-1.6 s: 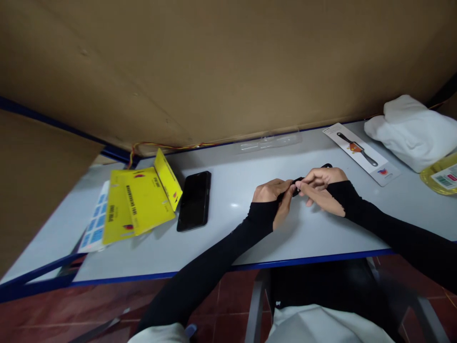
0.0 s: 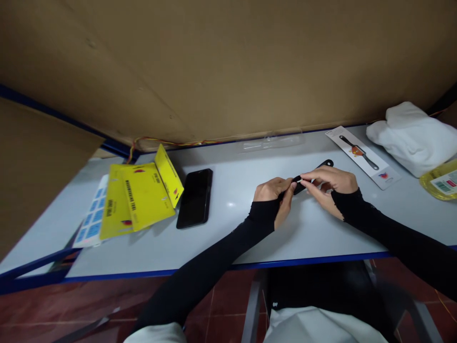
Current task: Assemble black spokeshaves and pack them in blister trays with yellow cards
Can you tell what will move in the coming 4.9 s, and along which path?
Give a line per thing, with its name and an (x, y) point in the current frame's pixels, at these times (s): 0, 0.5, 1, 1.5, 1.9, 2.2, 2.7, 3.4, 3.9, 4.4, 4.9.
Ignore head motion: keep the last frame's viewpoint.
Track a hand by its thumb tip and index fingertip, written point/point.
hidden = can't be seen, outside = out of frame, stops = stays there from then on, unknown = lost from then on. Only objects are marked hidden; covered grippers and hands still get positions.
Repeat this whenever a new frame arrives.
left hand: (295, 183)/(297, 193) (295, 184)/(298, 191) (294, 185)/(297, 186) (294, 184)/(298, 190) (298, 183)/(302, 191) (301, 183)/(303, 188) (302, 185)/(305, 184) (299, 183)/(303, 185) (298, 182)/(303, 184) (299, 181)/(304, 185) (301, 182)/(301, 178)
right hand: (303, 182)/(301, 181) (302, 183)/(298, 184) (295, 187)/(304, 187) (293, 187)/(300, 185) (299, 182)/(302, 185) (303, 180)/(310, 189) (301, 180)/(301, 178) (302, 187)/(297, 185) (307, 184)/(302, 182) (303, 182)/(300, 180) (308, 175)/(306, 175)

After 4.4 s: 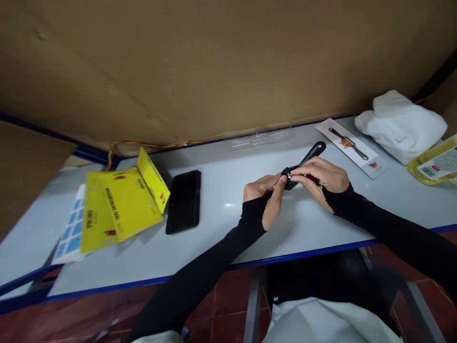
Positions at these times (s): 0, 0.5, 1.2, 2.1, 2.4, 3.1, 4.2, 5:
small silver thumbscrew: (290, 176) (295, 171) (316, 149) hidden hidden hidden (299, 175) (293, 181)
left hand: (289, 176)/(295, 179) (291, 177)/(291, 173) (291, 174)/(289, 174) (288, 174)/(286, 170) (287, 175)/(286, 170) (288, 174)/(286, 174) (291, 179)/(293, 179) (291, 181)/(295, 189)
right hand: (292, 176)/(290, 174) (298, 169)/(295, 170) (313, 152)/(316, 145) (293, 179)/(304, 188) (291, 180)/(303, 188) (292, 179)/(302, 189) (304, 174)/(302, 174) (294, 182)/(296, 180)

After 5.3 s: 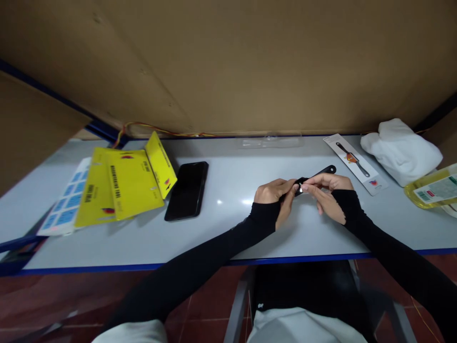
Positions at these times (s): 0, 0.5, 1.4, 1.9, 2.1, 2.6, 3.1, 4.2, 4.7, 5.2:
black spokeshave: (300, 187) (302, 196) (300, 192) (300, 192) (301, 194) stops
left hand: (296, 185)/(300, 187) (301, 192)/(303, 192) (299, 190)/(301, 189) (300, 191)/(301, 190) (301, 192)/(301, 191) (299, 195)/(300, 197) (298, 194)/(300, 197) (301, 207)/(303, 190) stops
right hand: (299, 185)/(304, 188) (302, 184)/(304, 188) (305, 188)/(305, 192) (306, 190)/(305, 194) (305, 190)/(298, 186) (296, 198)/(302, 196) (295, 190)/(306, 194) (301, 188)/(300, 191) (305, 197)/(300, 196) (304, 193)/(302, 194)

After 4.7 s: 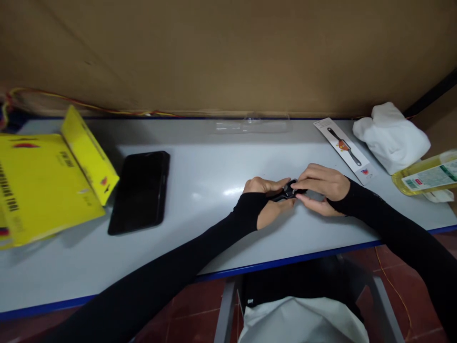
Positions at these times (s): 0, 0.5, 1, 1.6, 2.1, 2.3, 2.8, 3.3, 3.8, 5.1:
black spokeshave: (290, 190) (292, 191) (290, 191) (293, 191) (295, 192) (294, 190) (285, 165) (289, 170) (290, 174) (292, 178)
small silver thumbscrew: (293, 190) (293, 187) (295, 188) (293, 186) (293, 185) (294, 190) (310, 193) (306, 185) (316, 189) (314, 186)
left hand: (293, 202)/(294, 186) (292, 201)/(294, 183) (296, 201)/(294, 182) (297, 191)/(294, 183) (293, 188)/(293, 190) (293, 187)/(292, 190) (277, 165)/(286, 164) (281, 170)/(288, 161) (283, 172)/(286, 168) (286, 176)/(287, 169)
right hand: (298, 193)/(292, 192) (296, 188)/(293, 188) (297, 192)/(298, 193) (293, 187)/(300, 192) (291, 184)/(300, 190) (290, 184)/(298, 190) (313, 190)/(313, 192) (307, 190)/(306, 181) (309, 190)/(310, 190) (298, 182)/(296, 190)

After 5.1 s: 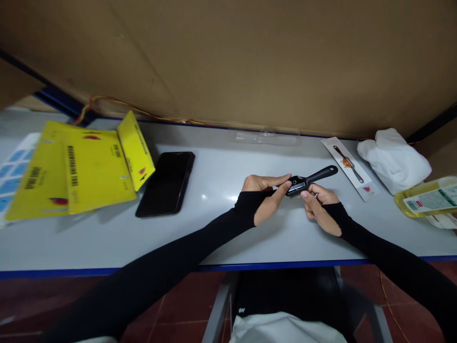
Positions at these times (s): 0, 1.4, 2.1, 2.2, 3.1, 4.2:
right hand: (301, 189)/(299, 198) (301, 189)/(307, 204) (300, 190)/(310, 206) (299, 190)/(309, 205) (301, 190)/(301, 197) (298, 196)/(298, 200)

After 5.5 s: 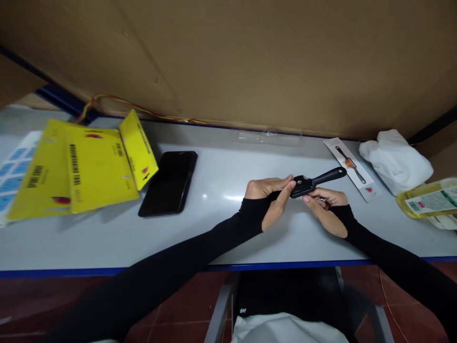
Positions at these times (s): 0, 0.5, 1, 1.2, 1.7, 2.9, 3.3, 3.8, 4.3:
black spokeshave: (301, 186) (300, 185) (300, 186) (302, 189) (302, 193) (302, 196) stops
small silver thumbscrew: (323, 201) (325, 191) (328, 182) (322, 183) (303, 189) (303, 190) stops
left hand: (296, 183)/(300, 184) (294, 183)/(298, 185) (294, 183)/(297, 184) (296, 186)/(300, 187) (299, 189)/(302, 187) (300, 194)/(302, 192) (304, 199)/(303, 194) (302, 209)/(299, 189) (302, 207)/(299, 187)
right hand: (303, 199)/(301, 201) (321, 185)/(317, 177) (325, 184)/(327, 182) (322, 186)/(320, 182) (312, 188)/(303, 186) (311, 186)/(304, 188) (311, 190)/(303, 192) (307, 191)/(303, 192) (306, 191)/(302, 192)

